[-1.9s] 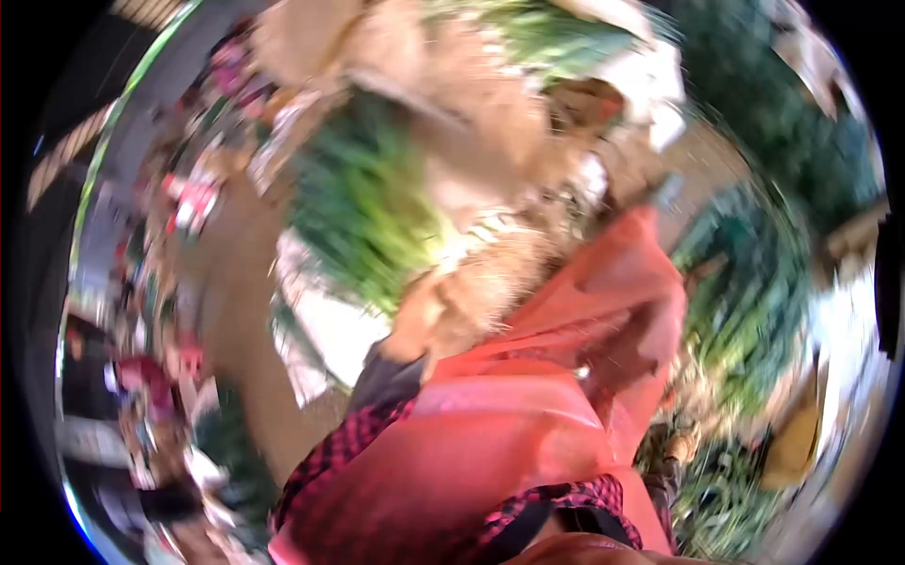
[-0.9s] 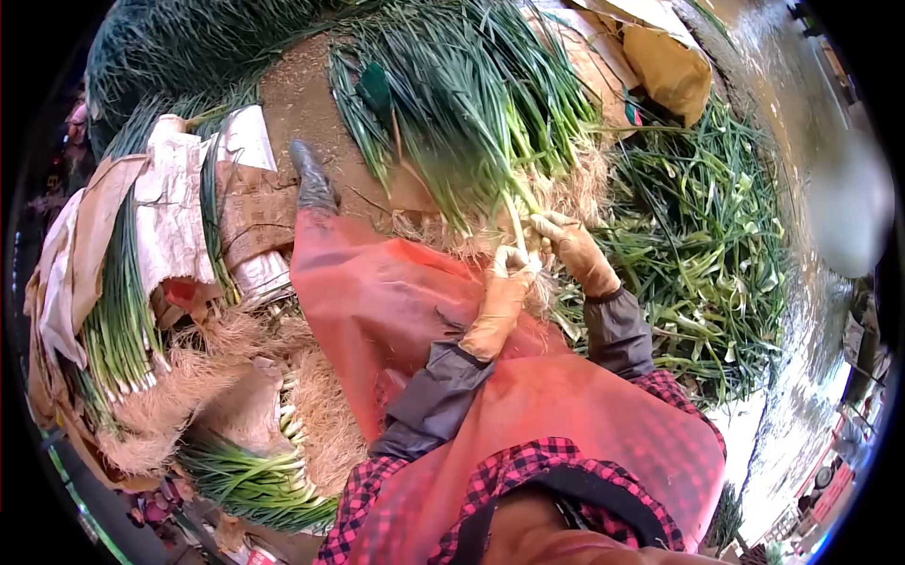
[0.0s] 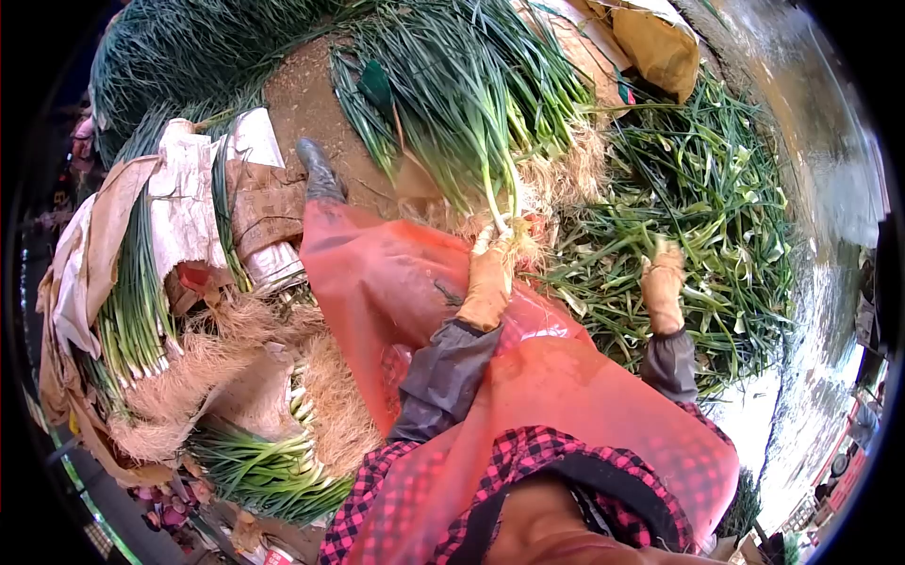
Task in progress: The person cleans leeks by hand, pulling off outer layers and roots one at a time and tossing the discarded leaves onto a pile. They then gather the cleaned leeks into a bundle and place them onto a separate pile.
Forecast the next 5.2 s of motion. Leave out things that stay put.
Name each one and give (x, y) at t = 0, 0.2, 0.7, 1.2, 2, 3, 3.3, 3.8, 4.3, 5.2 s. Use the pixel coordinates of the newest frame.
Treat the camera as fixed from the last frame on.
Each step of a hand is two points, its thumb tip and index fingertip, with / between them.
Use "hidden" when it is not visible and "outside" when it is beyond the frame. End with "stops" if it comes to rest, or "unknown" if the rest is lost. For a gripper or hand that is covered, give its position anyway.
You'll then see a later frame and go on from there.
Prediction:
bunch of leeks: (488, 162) (492, 176) (479, 172) (460, 175) (471, 192) (481, 197) (454, 199) (467, 196) (477, 203) (466, 200)
left hand: (510, 233)/(510, 218) (516, 243)/(518, 229) (501, 247)/(506, 232) (476, 243)/(493, 238) (523, 258)/(516, 252) (526, 272)/(528, 261) (498, 254)/(499, 253) (511, 267)/(508, 261) (519, 269)/(512, 249) (495, 252)/(515, 248)
right hand: (630, 257)/(627, 248) (583, 235)/(586, 210) (543, 281)/(531, 277) (536, 221)/(521, 219) (499, 190)/(495, 192) (517, 194)/(505, 193) (601, 244)/(592, 237) (544, 208)/(535, 204) (571, 256)/(582, 216) (498, 258)/(506, 258)

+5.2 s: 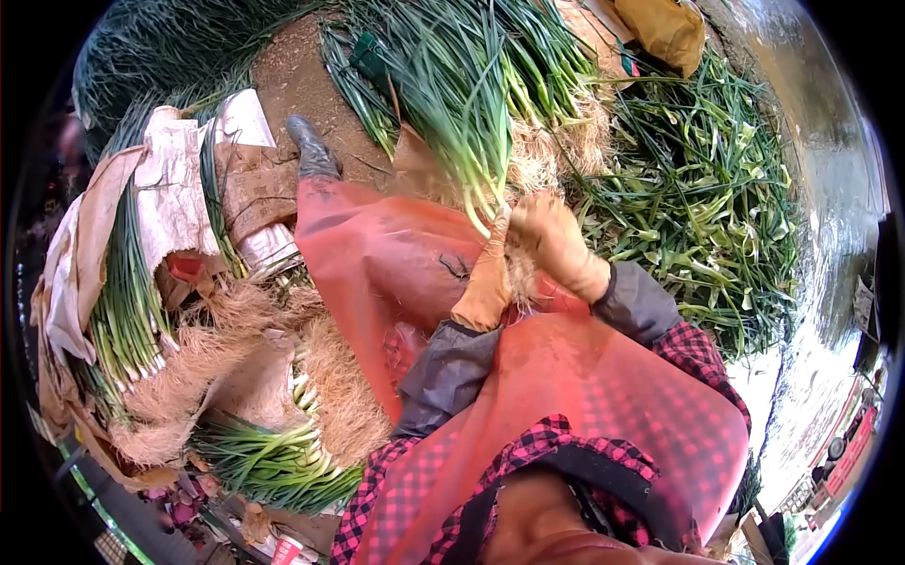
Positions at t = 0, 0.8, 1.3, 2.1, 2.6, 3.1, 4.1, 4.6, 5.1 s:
bunch of leeks: (474, 169) (428, 183) (466, 192) (468, 194) (464, 185) (455, 195) (475, 192) (479, 186) (459, 149)
left hand: (505, 224)/(525, 219) (480, 210)/(481, 202) (533, 237)/(532, 235) (524, 235)/(518, 220) (523, 234)/(516, 223) (514, 251)/(517, 235) (534, 235)/(537, 236) (524, 238)/(534, 227) (496, 185)/(504, 188)
right hand: (509, 230)/(518, 229) (573, 135)/(568, 129) (523, 190)/(510, 189) (539, 227)/(538, 229) (526, 214)/(527, 210) (522, 205)/(502, 203) (532, 224)/(522, 221) (531, 223)/(527, 227) (678, 183)/(682, 169)

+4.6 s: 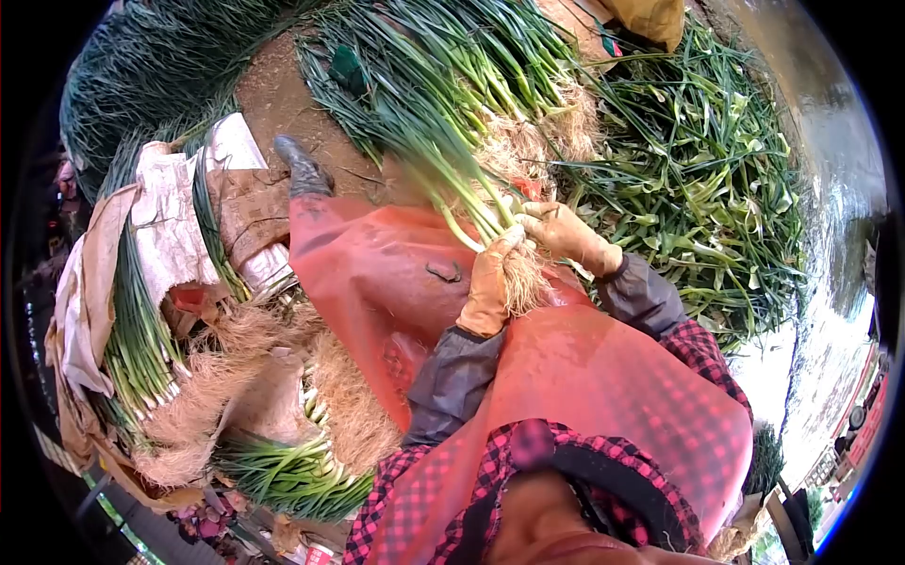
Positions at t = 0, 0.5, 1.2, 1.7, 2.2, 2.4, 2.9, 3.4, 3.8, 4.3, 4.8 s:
bunch of leeks: (460, 191) (431, 158) (426, 171) (462, 195) (461, 194) (458, 197) (457, 198) (417, 196) (438, 189) (440, 188) (343, 176)
left hand: (510, 239)/(520, 227) (472, 190)/(481, 192) (488, 210)/(484, 194) (529, 245)/(526, 236) (526, 246)/(531, 238) (522, 240)/(524, 234) (516, 251)/(530, 249) (487, 267)/(480, 216) (490, 245)/(501, 238) (490, 246)/(495, 234) (396, 207)/(401, 190)
right hand: (517, 222)/(514, 227) (672, 163)/(675, 148) (513, 91)/(517, 94) (512, 177)/(507, 175) (514, 188)/(510, 172) (542, 228)/(539, 229) (521, 226)/(513, 226) (551, 193)/(550, 160) (505, 228)/(505, 230) (497, 217)/(502, 222) (443, 124)/(453, 119)

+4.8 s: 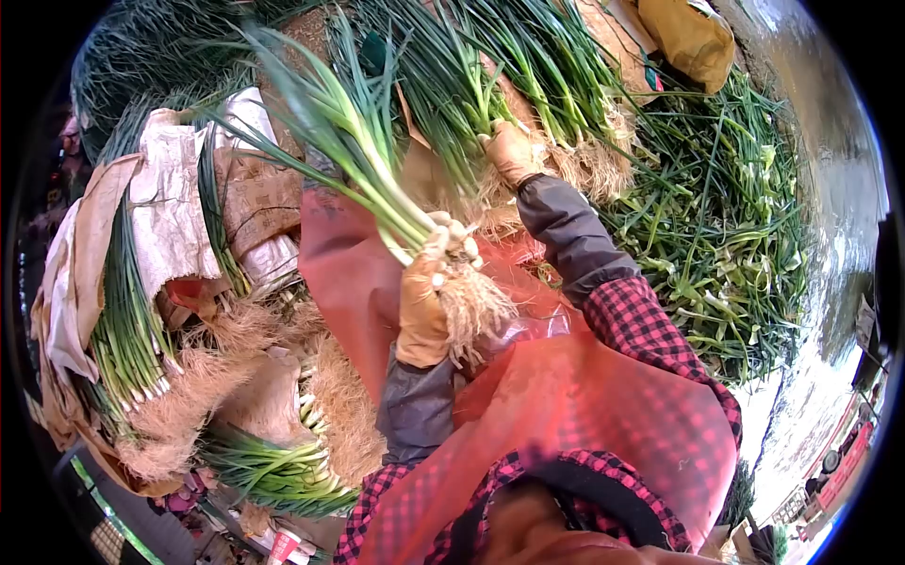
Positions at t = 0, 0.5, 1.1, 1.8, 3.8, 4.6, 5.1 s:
bunch of leeks: (382, 191) (471, 224) (483, 220) (473, 221) (483, 233) (471, 212) (496, 223)
left hand: (439, 236)/(444, 215) (537, 272)/(540, 260) (546, 275)/(546, 263) (523, 261)/(543, 252) (530, 266)/(542, 263) (523, 257)/(529, 243) (549, 279)/(551, 271)
right hand: (479, 136)/(489, 132) (538, 204)/(526, 201) (540, 238)/(545, 241) (549, 251)/(550, 250) (570, 249)/(561, 249) (578, 142)/(585, 142) (545, 211)/(539, 220)

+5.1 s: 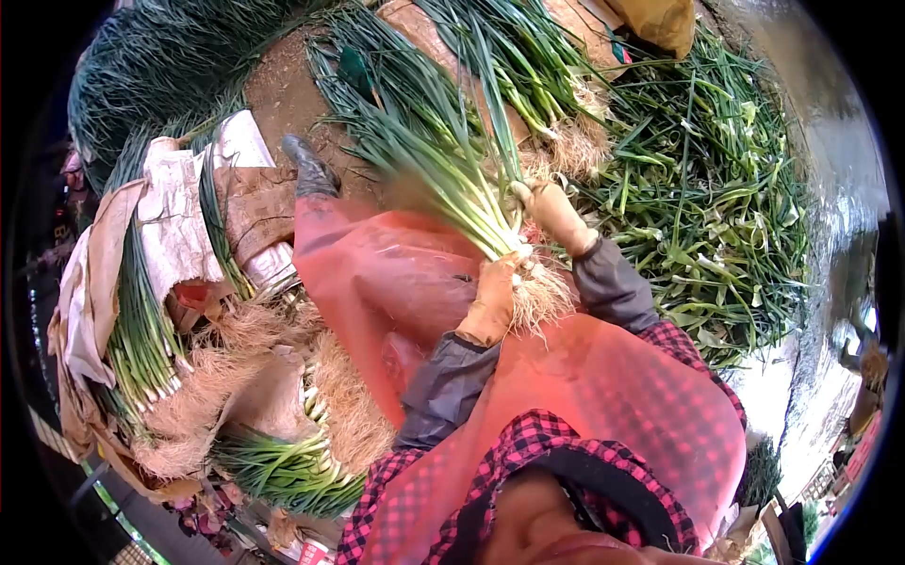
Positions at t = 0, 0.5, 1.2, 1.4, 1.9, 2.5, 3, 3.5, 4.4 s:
bunch of leeks: (467, 205) (461, 206) (448, 203) (458, 207) (310, 217) (443, 194) (484, 200) (462, 206) (454, 210)
left hand: (524, 253)/(526, 246) (501, 244)/(514, 239) (484, 243)/(495, 238) (500, 242)/(511, 237) (319, 270)/(323, 224) (482, 233)/(500, 223) (535, 250)/(541, 246) (509, 232)/(519, 227) (496, 259)/(511, 243)
right hand: (514, 188)/(512, 199) (570, 206)/(567, 185) (485, 196)/(474, 200) (527, 221)/(521, 227) (497, 190)/(501, 171) (528, 126)/(542, 115) (517, 182)/(510, 180) (641, 197)/(663, 178) (505, 213)/(485, 200)

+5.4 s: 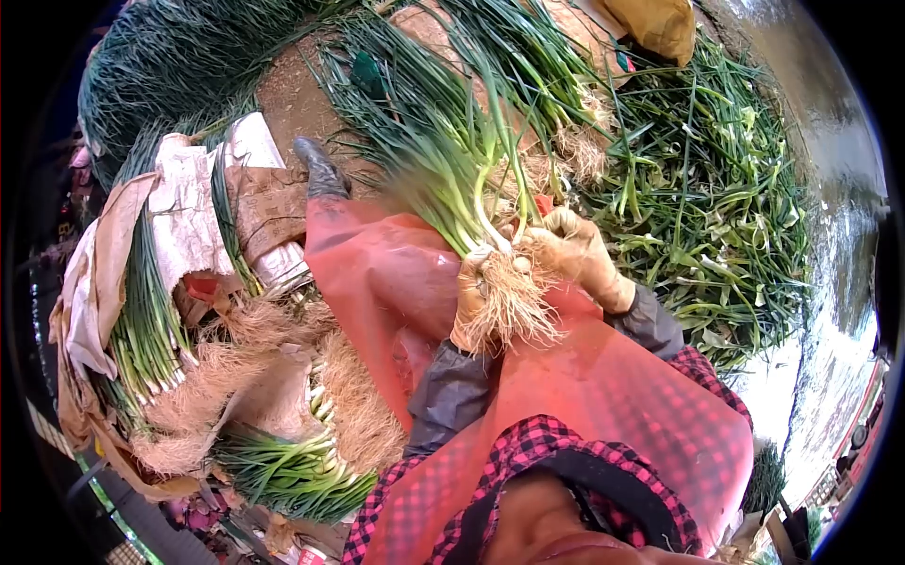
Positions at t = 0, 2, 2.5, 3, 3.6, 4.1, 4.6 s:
bunch of leeks: (460, 205) (482, 221) (467, 222) (464, 233) (333, 455) (297, 522) (283, 493)
left hand: (483, 249)/(507, 240) (524, 271)/(535, 261) (504, 261)/(522, 251) (486, 287)/(515, 269) unknown
right hand: (539, 237)/(540, 234) (543, 238)/(529, 237) (543, 254)/(541, 247) (533, 281)/(519, 249) (509, 172)/(488, 159) (488, 180)/(477, 176) (613, 168)/(608, 151)

